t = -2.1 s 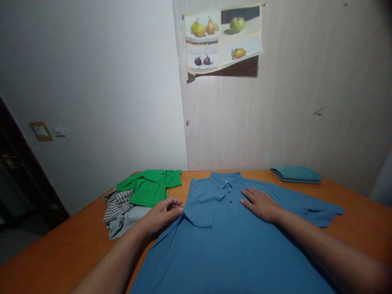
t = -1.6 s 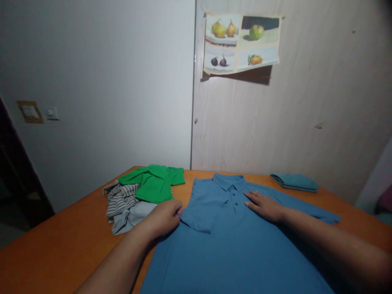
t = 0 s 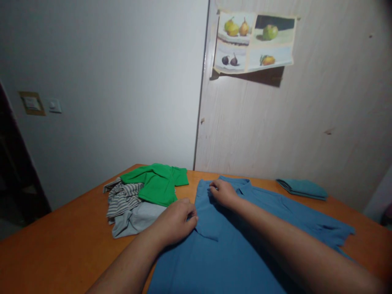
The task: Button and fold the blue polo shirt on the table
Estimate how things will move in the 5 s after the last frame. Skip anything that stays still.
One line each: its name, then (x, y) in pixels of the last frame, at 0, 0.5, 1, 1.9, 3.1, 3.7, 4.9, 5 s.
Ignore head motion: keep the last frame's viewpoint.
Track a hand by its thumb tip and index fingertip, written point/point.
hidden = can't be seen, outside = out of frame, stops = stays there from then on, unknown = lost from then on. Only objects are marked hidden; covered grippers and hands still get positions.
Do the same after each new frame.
blue polo shirt: (236, 248) (237, 245) (238, 247) (239, 257) (246, 272) (244, 258) (248, 251) (249, 251)
left hand: (196, 220)/(194, 222) (192, 229)/(191, 232) (194, 233)/(192, 233) (193, 228)/(191, 230) (204, 231)/(193, 226) (237, 223)/(223, 208) (235, 230)/(221, 210) (235, 230)/(220, 210)
right hand: (212, 188)/(209, 187) (196, 193)/(198, 186) (201, 188)/(202, 184) (202, 231)/(204, 209) (246, 240)/(245, 218) (246, 239)/(245, 217) (353, 222)/(349, 229) unknown

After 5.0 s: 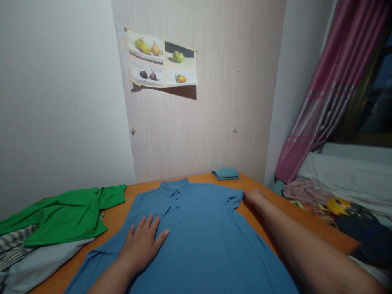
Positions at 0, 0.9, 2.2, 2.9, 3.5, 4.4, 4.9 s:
blue polo shirt: (192, 244) (190, 244) (186, 251) (185, 252) (183, 249) (175, 245) (181, 252)

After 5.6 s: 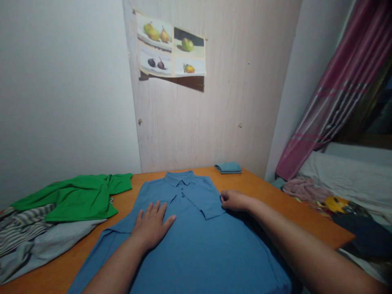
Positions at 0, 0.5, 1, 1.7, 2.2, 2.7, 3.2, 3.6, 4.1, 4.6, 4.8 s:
blue polo shirt: (187, 237) (185, 236) (184, 233) (181, 229) stops
right hand: (223, 205)/(223, 204) (203, 202)/(205, 193) (199, 187)/(205, 180) (193, 188)/(201, 182) (192, 196)/(199, 188) unknown

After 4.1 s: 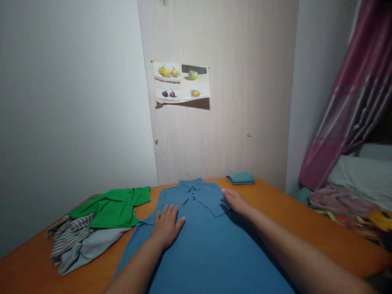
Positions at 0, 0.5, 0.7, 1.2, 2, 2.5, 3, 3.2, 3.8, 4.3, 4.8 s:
left hand: (183, 219)/(176, 208) (165, 256)/(159, 240) (161, 272)/(153, 252) (156, 282)/(149, 256) (144, 285)/(141, 285) (144, 284)/(141, 284) (145, 286)/(141, 283) (149, 286)/(143, 279) outside/(179, 274) outside/(175, 280) outside/(168, 286)
right hand: (222, 190)/(219, 195) (243, 210)/(241, 216) (236, 238)/(234, 228) (238, 244)/(238, 227) (242, 236)/(240, 224) (251, 243)/(245, 231) (245, 253)/(242, 238) (228, 269)/(228, 242) outside/(202, 278) outside/(209, 278) outside/(220, 279)

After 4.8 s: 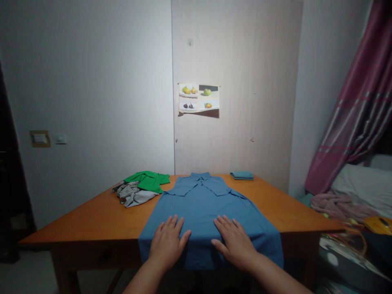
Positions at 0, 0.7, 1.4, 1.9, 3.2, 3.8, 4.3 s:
blue polo shirt: (203, 207) (203, 207) (203, 207) (203, 207) (204, 211) (204, 213) (207, 217)
left hand: (189, 232)/(183, 220) (188, 232)/(182, 220) (157, 233)/(156, 230) (149, 245)/(149, 247) (141, 275)/(144, 269) (153, 275)/(149, 265) (138, 276)/(139, 264)
right hand: (213, 242)/(214, 221) (226, 243)/(226, 222) (250, 236)/(244, 233) (276, 243)/(274, 244) (283, 271)/(277, 258) (270, 270)/(269, 256) (296, 277)/(287, 262)

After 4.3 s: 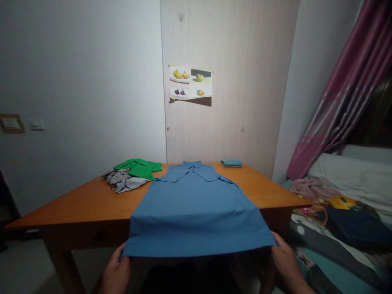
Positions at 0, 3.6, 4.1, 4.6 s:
blue polo shirt: (196, 200) (195, 197) (193, 187) (193, 190)
right hand: (268, 243)/(262, 233) (230, 164)/(231, 167) (225, 161)/(226, 163) (221, 167)/(222, 169)

